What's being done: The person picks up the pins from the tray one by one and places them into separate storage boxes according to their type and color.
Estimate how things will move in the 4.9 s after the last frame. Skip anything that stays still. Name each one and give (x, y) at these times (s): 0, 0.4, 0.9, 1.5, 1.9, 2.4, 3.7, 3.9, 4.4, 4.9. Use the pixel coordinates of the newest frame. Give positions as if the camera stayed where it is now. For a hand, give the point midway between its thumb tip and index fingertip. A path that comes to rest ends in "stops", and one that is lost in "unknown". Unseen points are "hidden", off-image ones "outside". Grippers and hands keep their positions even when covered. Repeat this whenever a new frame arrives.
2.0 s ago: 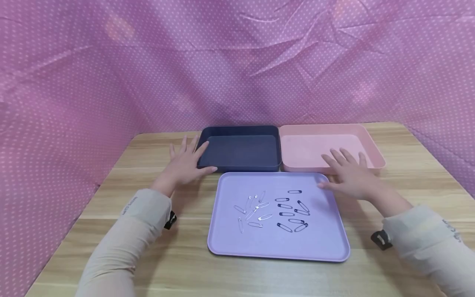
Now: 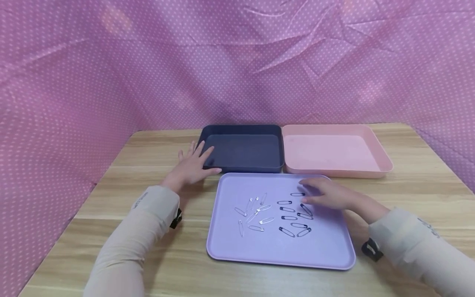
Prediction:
black safety pin: (298, 194) (298, 194) (296, 194) (297, 193) (297, 194) (298, 192) (283, 166) (279, 163) (271, 155) (263, 152)
right hand: (296, 190) (296, 192) (296, 194) (298, 194) (298, 194) (300, 192) (284, 168) (281, 165) (273, 157) (263, 152)

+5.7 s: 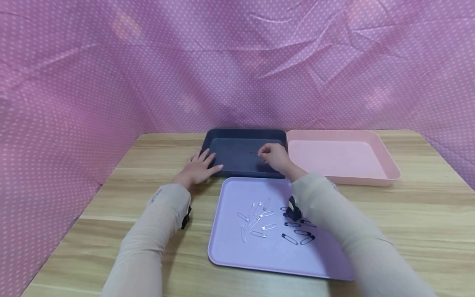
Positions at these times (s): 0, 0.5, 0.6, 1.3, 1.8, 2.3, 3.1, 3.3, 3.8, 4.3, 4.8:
right hand: (256, 155) (253, 157) (252, 158) (255, 160) (255, 161) (256, 161) (254, 157) (256, 156) (262, 158) (267, 166) (276, 174)

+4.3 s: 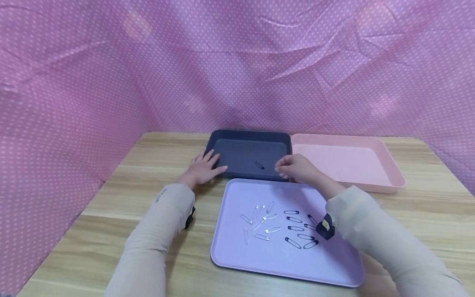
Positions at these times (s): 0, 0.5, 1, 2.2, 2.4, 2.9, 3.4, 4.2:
right hand: (272, 168) (281, 176) (294, 188) (309, 211) (310, 214) (311, 220) (312, 221) (315, 220)

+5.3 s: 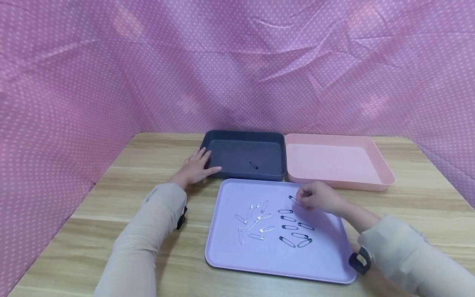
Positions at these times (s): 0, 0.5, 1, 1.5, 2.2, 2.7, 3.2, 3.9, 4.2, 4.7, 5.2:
black safety pin: (295, 200) (287, 186) (277, 176) (270, 168) (262, 157) (261, 156) (257, 157) (255, 161) stops
right hand: (295, 201) (287, 188) (276, 179) (269, 170) (261, 159) stops

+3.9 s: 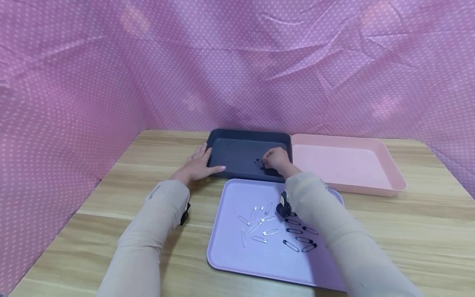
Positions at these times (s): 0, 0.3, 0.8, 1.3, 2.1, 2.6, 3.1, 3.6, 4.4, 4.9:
right hand: (261, 161) (262, 161) (262, 160) (263, 159) (268, 167) (272, 177) (284, 190) (296, 202) (305, 220) (307, 229)

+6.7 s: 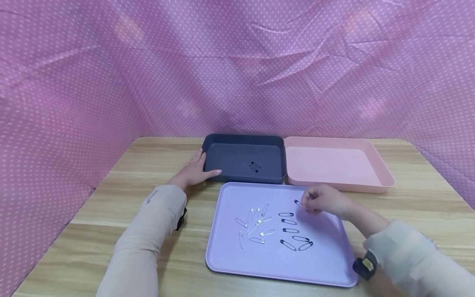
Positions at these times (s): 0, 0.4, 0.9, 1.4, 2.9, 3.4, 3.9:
black safety pin: (300, 205) (294, 193) (281, 178) (271, 168) (255, 160) (251, 164) (248, 166)
right hand: (300, 206) (293, 196) (279, 183) (269, 172) (256, 160) (251, 162) (249, 163)

